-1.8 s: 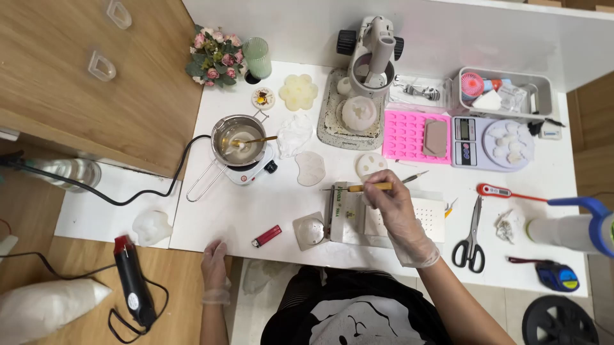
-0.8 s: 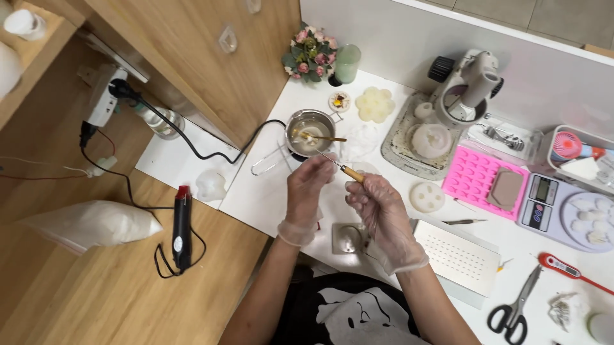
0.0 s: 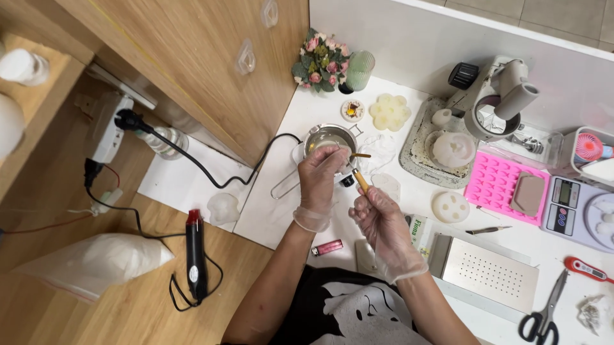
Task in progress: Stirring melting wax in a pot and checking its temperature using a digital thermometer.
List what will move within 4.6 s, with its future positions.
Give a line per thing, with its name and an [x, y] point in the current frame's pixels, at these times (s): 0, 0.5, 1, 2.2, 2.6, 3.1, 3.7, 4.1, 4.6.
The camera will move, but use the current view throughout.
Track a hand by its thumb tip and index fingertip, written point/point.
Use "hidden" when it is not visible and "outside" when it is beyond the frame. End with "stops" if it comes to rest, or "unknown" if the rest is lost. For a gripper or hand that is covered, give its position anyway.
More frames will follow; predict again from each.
wooden-handled awl: [358, 176] [368, 182] [394, 186] [360, 145] [359, 147] [358, 148] [369, 143] [390, 139] [389, 138]
left hand: [343, 153]/[345, 152] [334, 141]/[336, 142] [335, 140]/[325, 147] [337, 144]/[328, 141] [331, 143]/[338, 140] [340, 140]/[328, 142] [337, 132]/[327, 138] [335, 132]/[325, 138] [324, 135]/[328, 129]
right hand: [372, 188]/[361, 192] [384, 193]/[374, 197] [413, 198]/[404, 198] [358, 149]/[359, 145] [357, 148]/[358, 146] [359, 151]/[356, 148] [376, 145]/[373, 137] [414, 139]/[411, 133] [409, 139]/[407, 133]

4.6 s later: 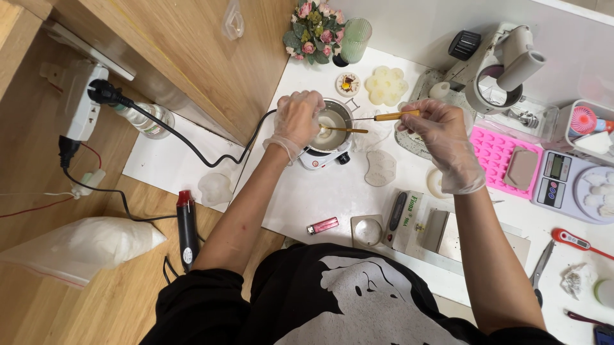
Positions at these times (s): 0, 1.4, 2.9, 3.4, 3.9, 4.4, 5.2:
wooden-handled awl: [383, 117] [399, 119] [497, 119] [561, 145] [528, 114] stops
left hand: [314, 113]/[319, 107] [312, 117]/[315, 106] [330, 174]/[326, 163] [328, 173]/[325, 161] [335, 170]/[332, 160] stops
right hand: [404, 117]/[403, 111] [425, 119]/[422, 114] [517, 128]/[510, 122] [586, 156]/[583, 151] [551, 122]/[548, 114] [548, 125]/[547, 116] [536, 129]/[542, 116]

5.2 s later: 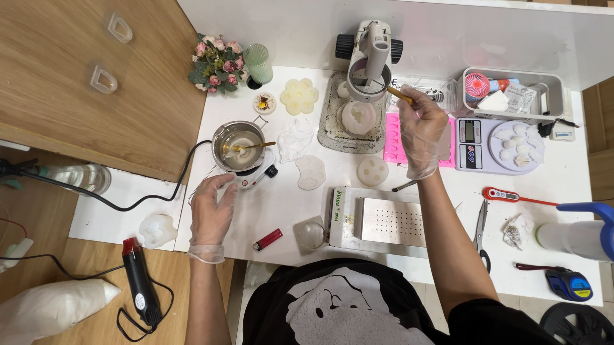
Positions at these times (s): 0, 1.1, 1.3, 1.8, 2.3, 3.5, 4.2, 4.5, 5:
wooden-handled awl: [394, 92] [391, 93] [392, 93] [392, 92] [394, 91] [340, 169] [353, 170] stops
left hand: [235, 187]/[232, 178] [236, 189]/[234, 180] [236, 190]/[233, 181] [236, 190]/[233, 182] [237, 192]/[235, 183] [331, 154]/[333, 146] [346, 148]/[352, 138] [345, 149]/[353, 141] [340, 145]/[348, 138]
right hand: [402, 102]/[404, 89] [409, 95]/[403, 103] [412, 94]/[405, 102] [414, 93]/[406, 102] [416, 93]/[408, 101] [353, 189]/[343, 177] [371, 188]/[347, 193] [372, 190]/[350, 195] [367, 191]/[346, 195]

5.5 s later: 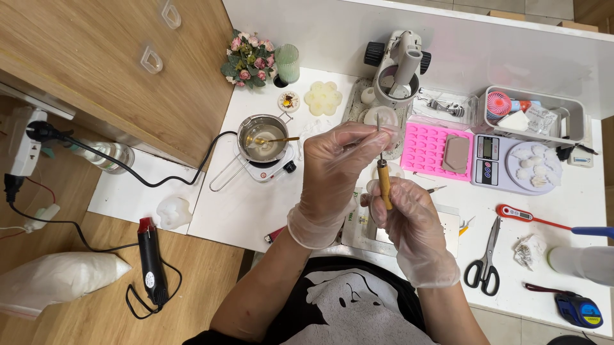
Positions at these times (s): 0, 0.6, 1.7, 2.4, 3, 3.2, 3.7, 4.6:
left hand: [380, 141]/[387, 134] [380, 139]/[387, 133] [385, 143]/[387, 126] [381, 138]/[389, 131] [381, 143]/[391, 138] [387, 148]/[395, 139] [385, 153]/[389, 148] [371, 145]/[376, 137]
right hand: [399, 188]/[375, 190] [396, 190]/[372, 193] [403, 185]/[386, 182] [403, 187]/[384, 187] [406, 190]/[385, 193] [408, 185]/[385, 195] [405, 190]/[388, 186] [406, 185]/[387, 201]

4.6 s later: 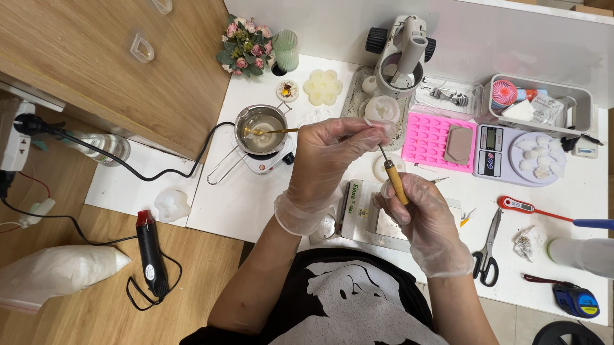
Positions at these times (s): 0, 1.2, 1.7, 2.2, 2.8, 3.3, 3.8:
wooden-handled awl: [390, 168] [429, 122] [427, 123] [426, 126] [422, 131] [419, 131] [417, 132]
left hand: [375, 136]/[380, 128] [343, 121]/[360, 135] [345, 124]/[369, 126] [342, 129]/[365, 129] [341, 129]/[362, 135] [341, 123]/[364, 130] [344, 126]/[368, 128]
right hand: [411, 177]/[391, 193] [438, 147]/[422, 122] [438, 148]/[421, 125] [439, 151]/[420, 129] [436, 152]/[418, 131] [433, 153]/[415, 133] [430, 153]/[416, 134]

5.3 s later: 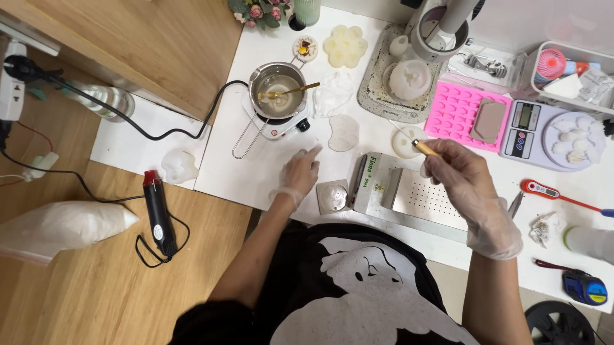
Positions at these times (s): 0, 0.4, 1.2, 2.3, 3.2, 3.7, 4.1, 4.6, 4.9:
wooden-handled awl: [419, 146] [419, 159] [399, 160] [332, 163] [336, 168] stops
steel melting pot with wire handle: [278, 91] [278, 91] [261, 100] stops
left hand: [318, 164]/[321, 150] [306, 145]/[300, 125] [243, 146]/[233, 134] [260, 143]/[246, 126] [261, 142]/[264, 141] [263, 147]/[265, 145] [270, 138]/[276, 138] [275, 167]/[280, 170] [272, 169]/[276, 164]
right hand: [429, 162]/[421, 150] [426, 174]/[418, 163] [406, 175]/[398, 164] [339, 155]/[337, 155] [363, 109]/[351, 111] [358, 137]/[347, 136] [491, 170]/[487, 162] [523, 230]/[536, 221] [530, 216]/[532, 214]

